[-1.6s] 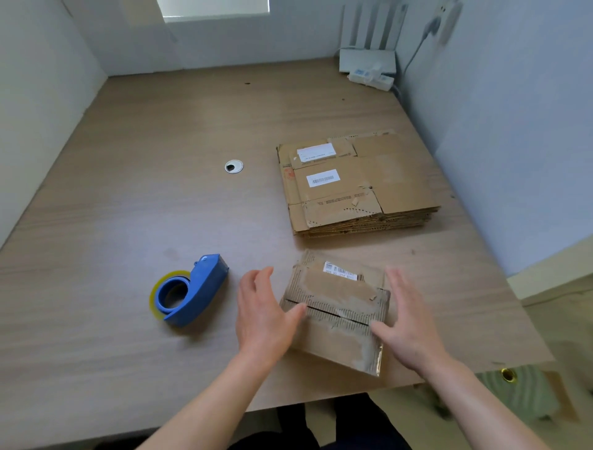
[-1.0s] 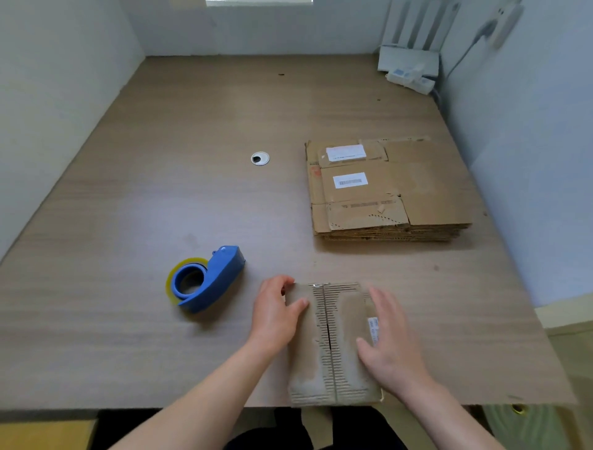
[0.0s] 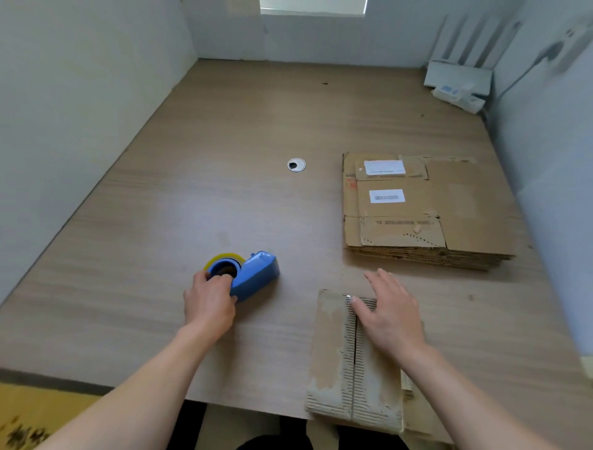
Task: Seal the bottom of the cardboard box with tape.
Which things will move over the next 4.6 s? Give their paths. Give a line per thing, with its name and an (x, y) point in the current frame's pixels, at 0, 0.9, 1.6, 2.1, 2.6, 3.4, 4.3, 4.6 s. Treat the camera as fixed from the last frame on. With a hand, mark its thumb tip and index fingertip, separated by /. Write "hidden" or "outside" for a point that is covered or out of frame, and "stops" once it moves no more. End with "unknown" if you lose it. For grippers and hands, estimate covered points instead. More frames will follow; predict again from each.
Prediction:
blue tape dispenser with tape roll: (244, 275) (306, 274) (292, 283) (297, 284) (285, 285) (274, 265) (249, 275) (249, 275)
left hand: (233, 292)/(227, 291) (291, 294)/(280, 279) (288, 285)/(264, 280) (297, 286)/(275, 280) (286, 287)/(264, 281) (271, 269)/(249, 269) (355, 286)/(344, 302) (345, 283)/(347, 303)
right hand: (353, 294)/(366, 269) (348, 273)/(345, 274) (393, 303)/(390, 308) (400, 305)/(425, 297) (357, 327)/(373, 290) (355, 328)/(374, 291) (363, 304)/(365, 306) (381, 294)/(371, 309)

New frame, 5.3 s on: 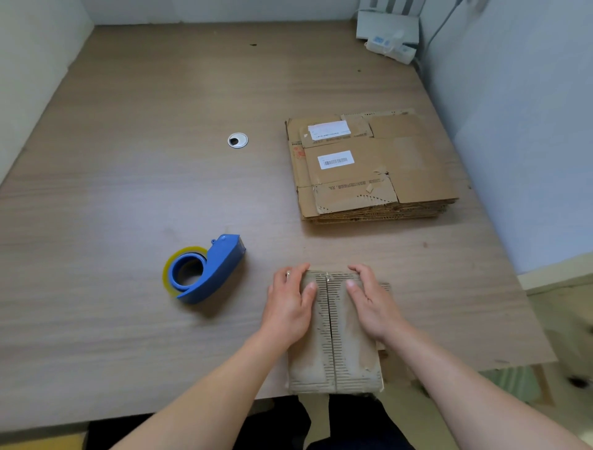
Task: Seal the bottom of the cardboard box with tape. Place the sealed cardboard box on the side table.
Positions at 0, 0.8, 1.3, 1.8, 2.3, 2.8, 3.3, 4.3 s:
small worn cardboard box with torn flaps: (334, 332) (371, 330) (409, 301) (389, 294) (383, 293) (357, 287) (379, 287) (408, 300)
left hand: (313, 282)/(304, 261) (328, 284)/(324, 290) (420, 361)/(357, 314) (316, 309)/(327, 322) (324, 295)/(312, 254) (348, 284)/(278, 269) (324, 325)/(322, 312) (363, 325)/(355, 328)
right hand: (347, 282)/(349, 265) (415, 282)/(385, 281) (432, 329)/(429, 312) (438, 343)/(463, 310) (408, 287)/(413, 236) (411, 282)/(417, 302) (443, 250)/(431, 262) (462, 281)/(456, 259)

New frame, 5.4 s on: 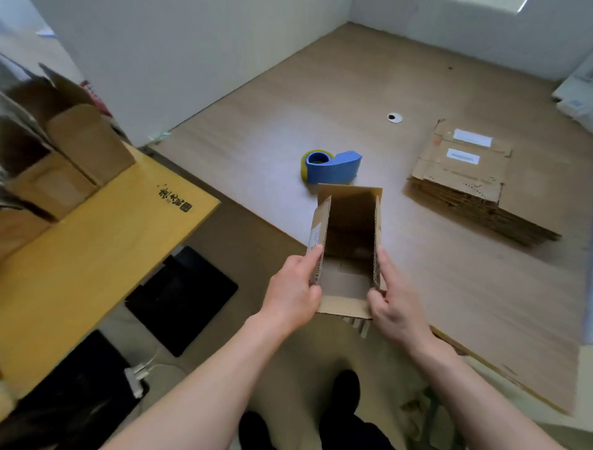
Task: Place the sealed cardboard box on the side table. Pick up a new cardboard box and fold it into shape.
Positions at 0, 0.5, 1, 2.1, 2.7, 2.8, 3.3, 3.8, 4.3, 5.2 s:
small worn cardboard box with torn flaps: (348, 251) (169, 266) (56, 327) outside outside outside outside outside outside hidden
left hand: (314, 282)/(320, 242) (64, 351)/(50, 301) outside outside outside outside outside (1, 231)/outside (229, 201)/(226, 173) (408, 178)/(410, 166)
right hand: (372, 289)/(375, 245) (149, 323)/(104, 278) (30, 351)/outside outside outside outside outside (32, 224)/(32, 197) (261, 209)/(274, 199) (440, 204)/(455, 206)

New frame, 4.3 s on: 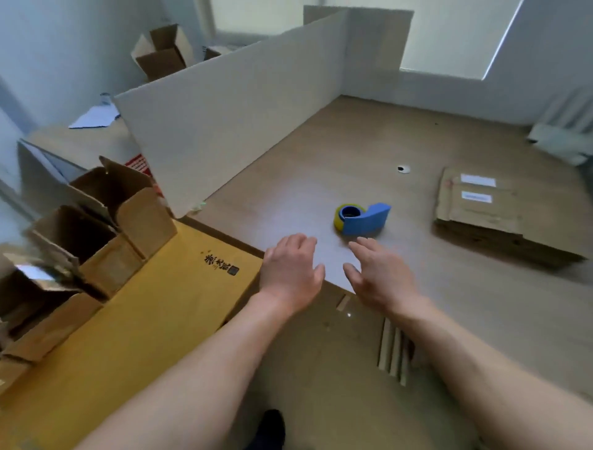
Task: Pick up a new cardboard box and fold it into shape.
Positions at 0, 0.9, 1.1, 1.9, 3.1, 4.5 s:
cardboard box with two white labels: (507, 210) (507, 210) (507, 210) (515, 207) (521, 245) (527, 241)
left hand: (323, 260)/(314, 236) (463, 225)/(458, 214) (479, 222)/(473, 212) (484, 234)/(480, 212) (484, 203)/(484, 210) (526, 219)/(512, 223)
right hand: (349, 264)/(355, 254) (497, 245)/(509, 245) (522, 242)/(537, 238) (551, 252)/(576, 235) outside (579, 237)/(579, 248)

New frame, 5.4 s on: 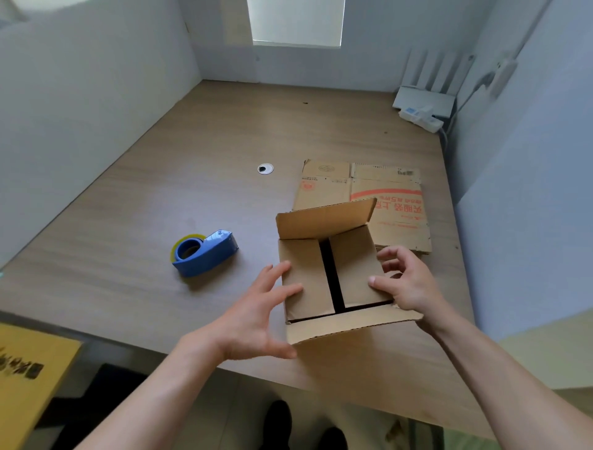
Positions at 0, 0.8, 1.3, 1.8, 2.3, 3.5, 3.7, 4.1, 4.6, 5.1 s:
cardboard box with two white labels: (335, 276) (324, 286) (299, 277) (272, 266) (268, 267) (286, 281) (286, 252) (316, 250) (300, 276) (306, 304)
left hand: (293, 347)/(303, 289) (304, 285)/(293, 251) (274, 248)/(272, 240) (261, 241)/(263, 230) (240, 236)/(242, 217) (255, 240)/(268, 237) (249, 212)/(259, 192) (276, 279)/(275, 250) (265, 306)/(260, 268) (269, 339)/(263, 305)
right hand: (368, 278)/(377, 257) (356, 283)/(382, 233) (325, 272)/(333, 253) (295, 264)/(297, 248) (279, 258)/(286, 252) (327, 253)/(314, 272) (340, 225)/(320, 245) (333, 296)/(343, 275) (328, 317)/(337, 307) (311, 359)/(333, 331)

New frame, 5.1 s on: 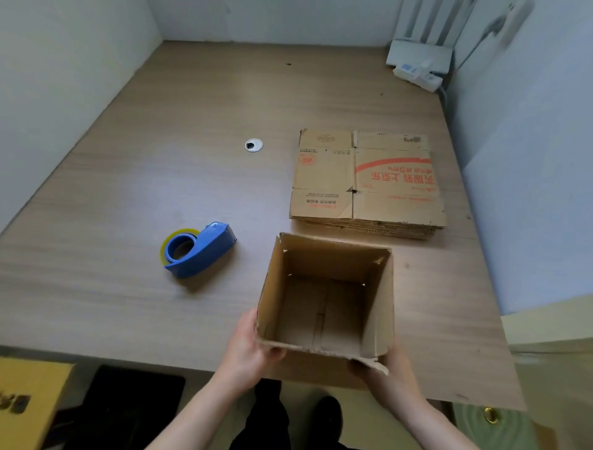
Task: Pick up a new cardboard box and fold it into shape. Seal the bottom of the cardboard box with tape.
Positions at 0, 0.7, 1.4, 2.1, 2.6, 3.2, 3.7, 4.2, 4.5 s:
cardboard box with two white labels: (326, 299) (325, 297) (323, 309) (333, 326) (331, 297) (320, 286) (305, 271) (301, 272) (298, 270)
left hand: (290, 343)/(278, 305) (302, 322)/(265, 245) (271, 363)/(292, 287) (296, 296)/(297, 264) (297, 275)/(294, 283) (286, 272)/(276, 249) (279, 255)/(275, 239) (259, 249)/(261, 239) (199, 267)/(187, 250)
right hand: (340, 358)/(357, 324) (348, 325)/(391, 264) (359, 356)/(360, 285) (372, 297)/(361, 274) (377, 280)/(364, 309) (343, 279)/(359, 244) (328, 250)/(346, 229) (298, 273)/(308, 253) (296, 268)/(309, 253)

